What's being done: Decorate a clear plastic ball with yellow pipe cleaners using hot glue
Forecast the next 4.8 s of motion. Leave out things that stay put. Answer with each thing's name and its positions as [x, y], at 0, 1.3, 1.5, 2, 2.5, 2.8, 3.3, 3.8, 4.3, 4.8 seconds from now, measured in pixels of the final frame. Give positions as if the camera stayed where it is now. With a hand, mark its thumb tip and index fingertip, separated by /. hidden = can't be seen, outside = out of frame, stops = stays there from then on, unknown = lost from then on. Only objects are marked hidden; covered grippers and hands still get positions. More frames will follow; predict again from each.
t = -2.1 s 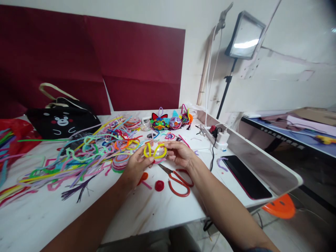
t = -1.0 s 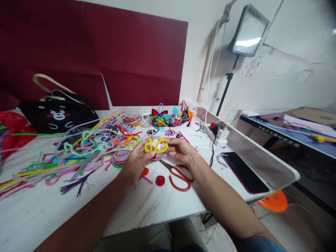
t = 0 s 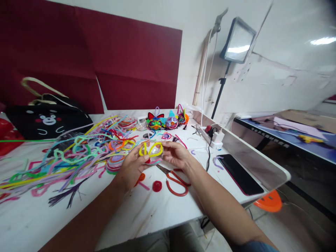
yellow hot glue gun: hidden [174, 155] [174, 155] [174, 155] [174, 155] [174, 154] [175, 156] [180, 139] [178, 147] [174, 149]
left hand: [151, 155]/[148, 142] [146, 152]/[140, 142] stops
right hand: [161, 145]/[163, 144] [184, 158]/[182, 159] [185, 173]/[183, 175] [176, 180]/[173, 180] [177, 178]/[175, 175] [182, 164]/[183, 159] [181, 160]/[182, 161] [183, 149]/[189, 151] [177, 162]/[183, 151] [173, 163]/[178, 152]

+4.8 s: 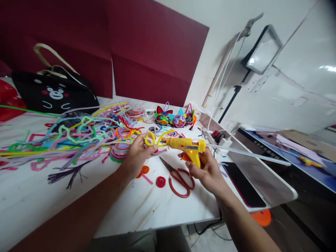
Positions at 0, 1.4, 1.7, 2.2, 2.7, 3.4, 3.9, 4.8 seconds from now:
right hand: [186, 161]/[191, 151] [187, 163]/[190, 158] [187, 164]/[189, 159] [187, 164]/[189, 158] [187, 164]/[189, 160] [187, 164]/[190, 161] [187, 164]/[189, 161] [187, 164]/[190, 164]

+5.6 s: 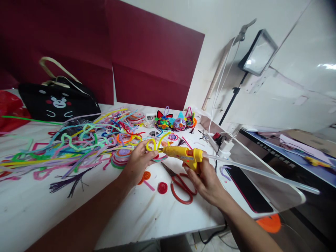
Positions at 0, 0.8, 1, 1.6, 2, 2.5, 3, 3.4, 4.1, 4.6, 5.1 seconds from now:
yellow hot glue gun: [185, 154] [189, 151] [187, 151] [186, 154] [187, 154] [191, 152] [181, 162] stops
right hand: [188, 168]/[191, 167] [189, 164]/[194, 162] [188, 165]/[192, 161] [187, 167]/[191, 164] [187, 168]/[191, 165] [188, 161]/[192, 155] [175, 150]/[179, 141] [161, 147]/[168, 146] [160, 146]/[165, 146] stops

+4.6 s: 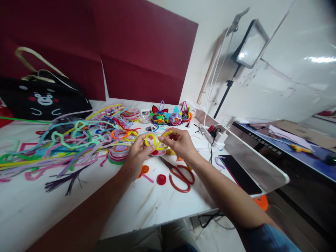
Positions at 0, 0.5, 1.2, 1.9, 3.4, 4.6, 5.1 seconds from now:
right hand: [156, 138]/[161, 139] [155, 138]/[161, 140] [156, 136]/[159, 136] [160, 134]/[163, 133] [169, 135]/[165, 136] [169, 138]/[165, 138] [172, 134]/[172, 137]

